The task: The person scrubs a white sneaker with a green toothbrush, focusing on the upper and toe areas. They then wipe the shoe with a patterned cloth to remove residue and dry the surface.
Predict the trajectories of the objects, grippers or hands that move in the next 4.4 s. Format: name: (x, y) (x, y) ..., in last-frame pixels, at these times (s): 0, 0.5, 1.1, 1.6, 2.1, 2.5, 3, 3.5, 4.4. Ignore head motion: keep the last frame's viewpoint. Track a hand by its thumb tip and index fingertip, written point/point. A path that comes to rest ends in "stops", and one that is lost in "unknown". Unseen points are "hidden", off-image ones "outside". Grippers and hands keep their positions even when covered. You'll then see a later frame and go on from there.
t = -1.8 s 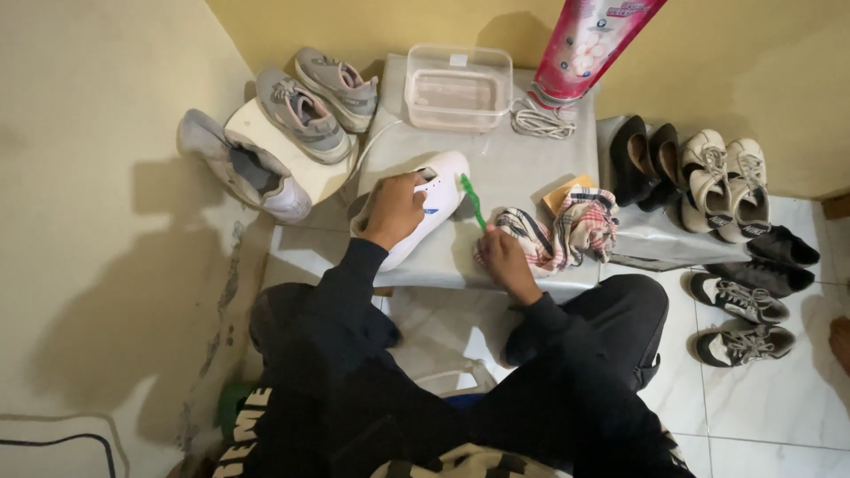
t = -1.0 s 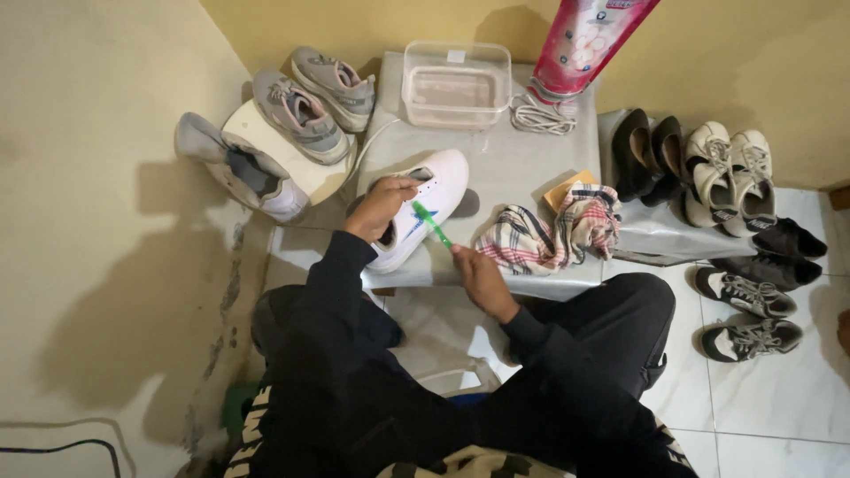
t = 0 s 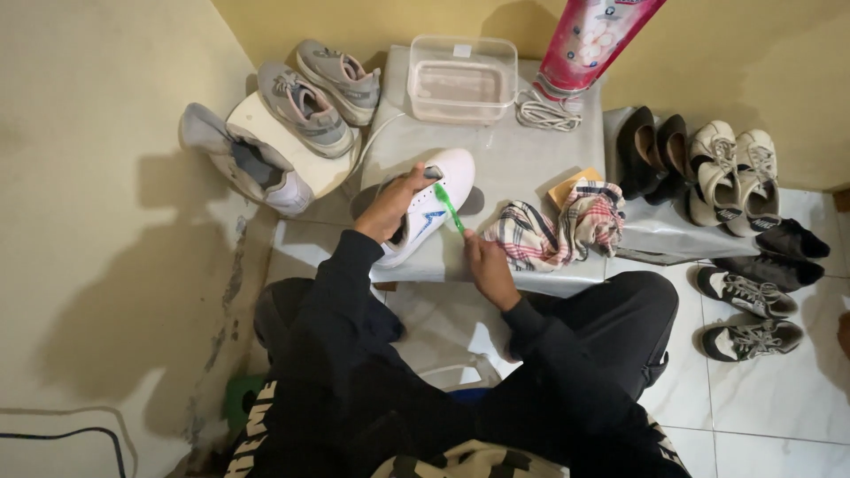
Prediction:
green toothbrush: (453, 212) (458, 214) (449, 233) (448, 233) (435, 231) (434, 228) (430, 225) (424, 223) (430, 215)
left hand: (426, 163)/(447, 185) (440, 196)/(429, 182) (414, 207)/(417, 197) (412, 208)/(414, 195) (414, 203)/(413, 191) (418, 200)/(415, 188) (413, 189)/(414, 189) (412, 169)/(421, 188) (412, 158)/(419, 187)
right hand: (468, 234)/(470, 264) (473, 234)/(472, 264) (466, 251)/(469, 286) (464, 250)/(464, 286) (451, 249)/(453, 283) (450, 248)/(449, 283) (446, 244)/(444, 280) (440, 238)/(441, 276) (445, 232)/(445, 268)

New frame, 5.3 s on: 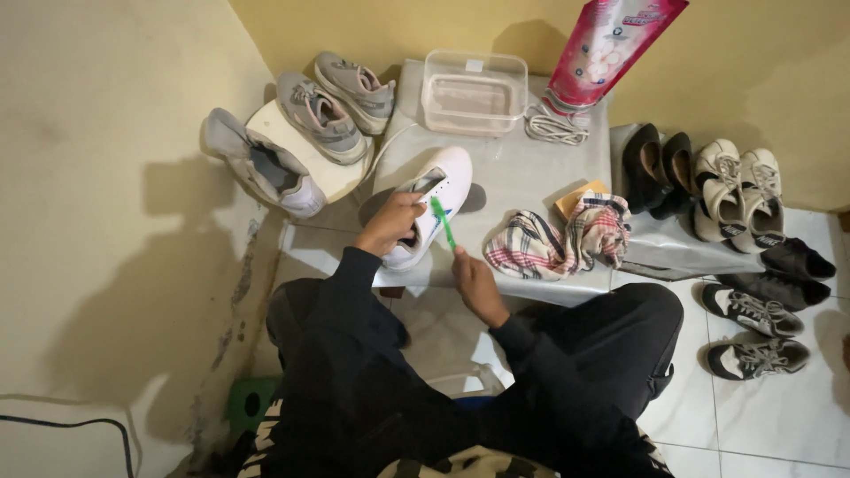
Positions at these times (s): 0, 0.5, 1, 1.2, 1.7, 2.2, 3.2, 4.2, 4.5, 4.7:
green toothbrush: (446, 227) (457, 219) (456, 235) (462, 216) (460, 221) (462, 212) (465, 196) (438, 247) (445, 233) (442, 240)
right hand: (460, 246)/(458, 282) (467, 237)/(460, 268) (462, 256)/(451, 281) (467, 235)/(454, 257) (462, 237)/(450, 257) (465, 223)/(455, 246) (470, 210)/(461, 235) (444, 264)/(432, 296) (447, 251)/(436, 279) (447, 259)/(436, 287)

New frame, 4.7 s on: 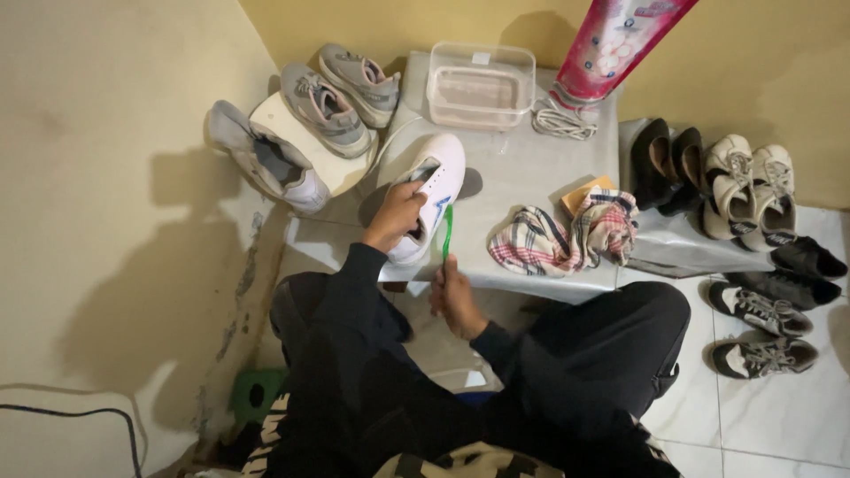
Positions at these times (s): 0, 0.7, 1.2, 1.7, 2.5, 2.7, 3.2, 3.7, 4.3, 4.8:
green toothbrush: (446, 236) (439, 255) (463, 191) (457, 202) (451, 197) (442, 226) (442, 216) (445, 208) (440, 210) (451, 178)
left hand: (427, 194)/(428, 185) (428, 193)/(428, 185) (427, 194)/(428, 185) (427, 191)/(427, 183) (427, 190)/(427, 183) (427, 191)/(425, 184) (424, 174)/(427, 187) (421, 159)/(434, 187) (421, 156)/(431, 186) (431, 190)/(430, 196)
right hand: (451, 255)/(440, 283) (442, 272)/(432, 301) (468, 205)/(459, 229) (463, 218)/(454, 247) (459, 212)/(453, 243) (451, 241)/(452, 278) (453, 231)/(453, 267) (464, 227)/(456, 249) (455, 218)/(465, 258) (462, 191)/(459, 229)

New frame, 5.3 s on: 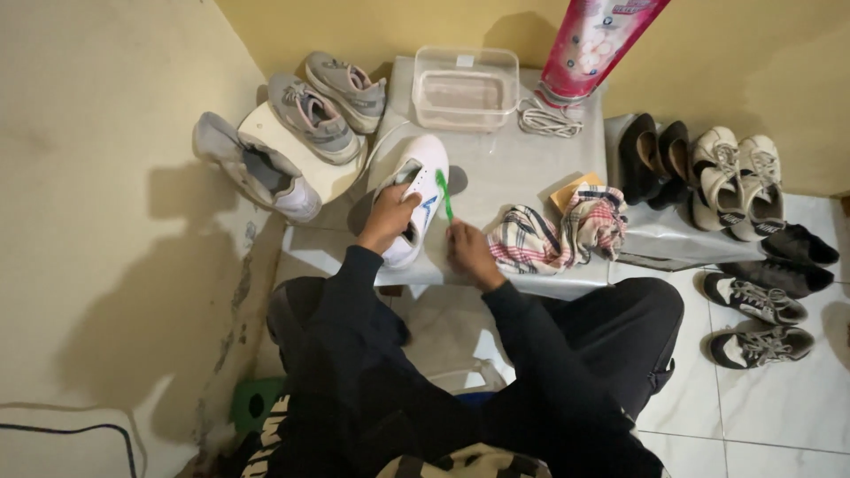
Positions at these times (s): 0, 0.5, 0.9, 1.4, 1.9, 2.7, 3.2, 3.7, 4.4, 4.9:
white sneaker with blue logo: (413, 199) (414, 197) (413, 198) (414, 196) (411, 189) (423, 201) (423, 201) (423, 201) (423, 201) (389, 196)
plaid cloth: (560, 234) (560, 234) (560, 234) (560, 234) (560, 234) (574, 224) (567, 234) (573, 231) (493, 222) (414, 225)
left hand: (420, 192)/(420, 187) (422, 192)/(423, 187) (420, 192)/(420, 187) (423, 188)/(424, 182) (437, 204)/(440, 192) (530, 230)/(534, 222) (585, 265)/(565, 227) (579, 244)/(582, 233) (505, 247)/(485, 223) (377, 195)/(369, 182)
right hand: (455, 218)/(448, 238) (448, 234)/(441, 256) (458, 221)/(451, 241) (454, 210)/(444, 229) (457, 225)/(467, 219) (525, 239)/(535, 236) (596, 246)/(627, 230) (600, 238)/(610, 240) (535, 210)/(524, 213) (400, 193)/(432, 185)

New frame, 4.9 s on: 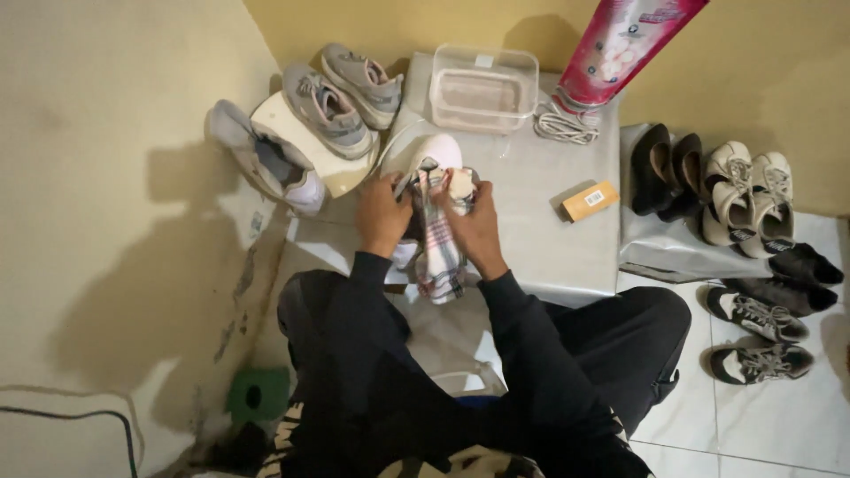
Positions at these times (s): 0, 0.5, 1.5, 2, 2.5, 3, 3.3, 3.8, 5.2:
white sneaker with blue logo: (418, 193) (436, 198) (547, 212) (547, 212) (547, 212) (529, 223) (530, 227) (520, 216) (518, 211)
plaid cloth: (444, 223) (452, 231) (571, 229) (556, 214) (516, 198) (520, 200) (535, 198) (500, 212) (497, 222)
left hand: (408, 191)/(400, 177) (416, 193)/(420, 199) (533, 189)/(524, 177) (542, 161)/(543, 143) (525, 158)/(528, 142) (522, 176)/(532, 142) (540, 176)/(535, 155) (562, 277)/(544, 248) (531, 266)/(529, 258)
right hand: (433, 190)/(463, 185) (428, 208)/(457, 191) (603, 194)/(592, 176) (617, 162)/(615, 165) (540, 164)/(552, 157) (528, 184)/(540, 181) (577, 179)/(594, 147) (517, 179)/(529, 154) (533, 216)/(542, 219)

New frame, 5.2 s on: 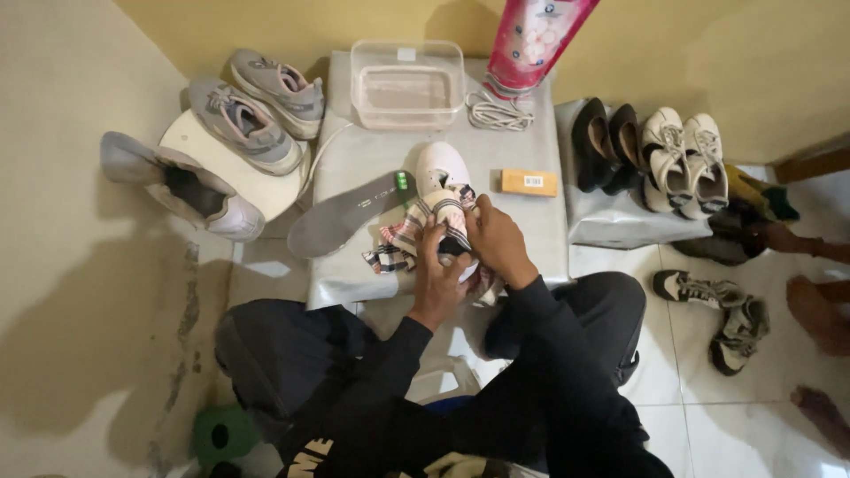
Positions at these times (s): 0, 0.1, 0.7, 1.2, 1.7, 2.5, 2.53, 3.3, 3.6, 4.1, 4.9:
white sneaker with blue logo: (448, 210) (446, 209) (446, 211) (443, 212) (444, 218) (443, 212) (445, 213) (447, 212) (449, 206) (459, 197) (462, 194)
plaid cloth: (429, 224) (426, 222) (424, 221) (424, 218) (427, 210) (425, 223) (426, 222) (442, 227) (452, 223) (465, 215) (470, 228)
left hand: (470, 265)/(465, 259) (474, 262)/(466, 259) (483, 263)/(466, 257) (470, 265)/(468, 259) (468, 266)/(465, 257) (471, 262)/(464, 253) (472, 262)/(464, 253) (411, 250)/(407, 209) (418, 229)/(424, 211) (449, 224)/(431, 200) (460, 220)/(438, 193)
right hand: (465, 212)/(475, 213) (463, 204)/(472, 199) (454, 195)/(457, 189) (453, 185)/(455, 172) (420, 178)/(420, 172) (446, 202)/(450, 181) (450, 204)/(455, 187) (443, 276)/(472, 233) (449, 266)/(483, 232) (470, 253)/(488, 216) (471, 254)/(472, 237)

